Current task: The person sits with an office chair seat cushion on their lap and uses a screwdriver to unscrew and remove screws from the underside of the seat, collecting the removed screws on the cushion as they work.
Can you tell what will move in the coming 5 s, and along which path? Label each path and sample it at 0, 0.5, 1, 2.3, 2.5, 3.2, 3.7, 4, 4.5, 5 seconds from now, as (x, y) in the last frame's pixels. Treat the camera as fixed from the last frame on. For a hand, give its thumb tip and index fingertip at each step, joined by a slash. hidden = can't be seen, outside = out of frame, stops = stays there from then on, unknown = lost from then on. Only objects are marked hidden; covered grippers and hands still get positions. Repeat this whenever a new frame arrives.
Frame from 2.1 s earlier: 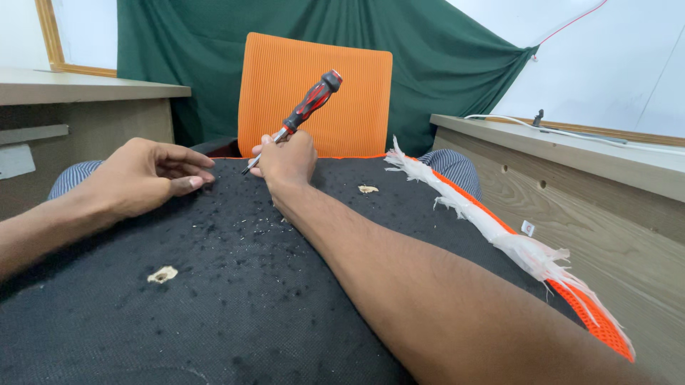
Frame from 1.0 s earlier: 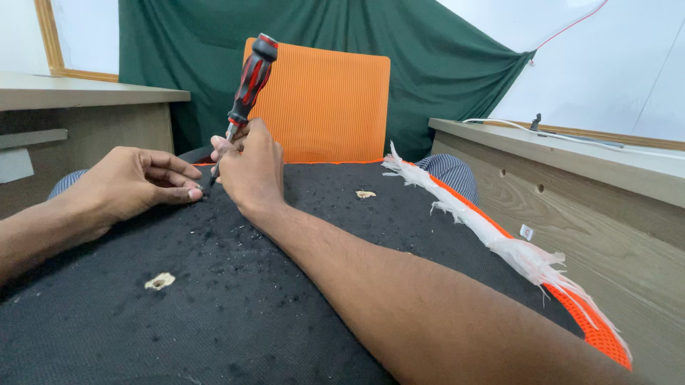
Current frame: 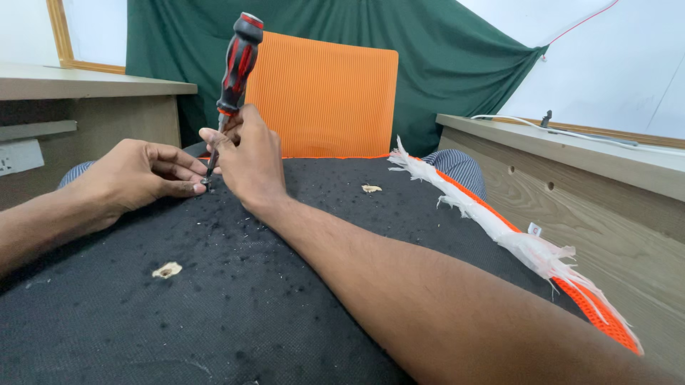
red and black screwdriver: (231, 94) (220, 90) (211, 90) (206, 91) (209, 91) (208, 91) (208, 89) (210, 88) stops
left hand: (199, 188)/(203, 177) (202, 191)/(205, 180) (201, 191)/(204, 182) (203, 191)/(205, 185) (200, 191)/(204, 183) (192, 186)/(195, 178) (223, 238)/(241, 244) (273, 263)/(300, 277) (287, 299)/(332, 316) (285, 279)/(332, 296)
right hand: (204, 130)/(223, 131) (196, 130)/(212, 137) (196, 136)/(214, 141) (185, 138)/(212, 143) (185, 137)/(209, 141) (190, 136)/(212, 142) (190, 135)/(214, 137) (189, 136)/(212, 140) (191, 136)/(216, 138) (198, 135)/(221, 138)

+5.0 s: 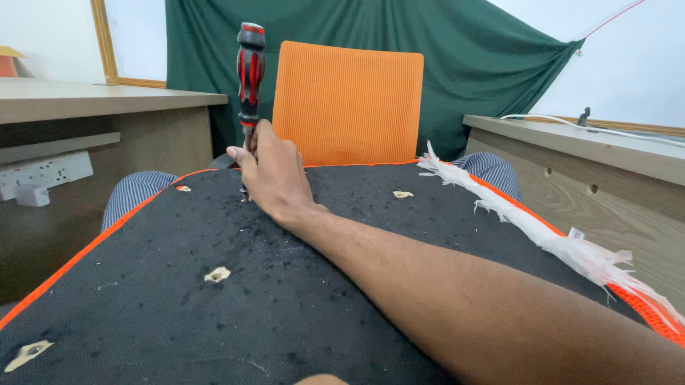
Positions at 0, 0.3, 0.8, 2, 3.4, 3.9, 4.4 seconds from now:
red and black screwdriver: (248, 104) (250, 105) (253, 105) (246, 106) (262, 112) stops
left hand: (321, 287)/(366, 305) (269, 165)/(291, 170) (235, 191)/(247, 185) (251, 194)/(245, 194) (253, 204)/(246, 200) stops
right hand: (233, 149)/(254, 151) (241, 152)/(255, 149) (238, 152)/(255, 158) (242, 154)/(249, 156) (250, 149)/(247, 147) stops

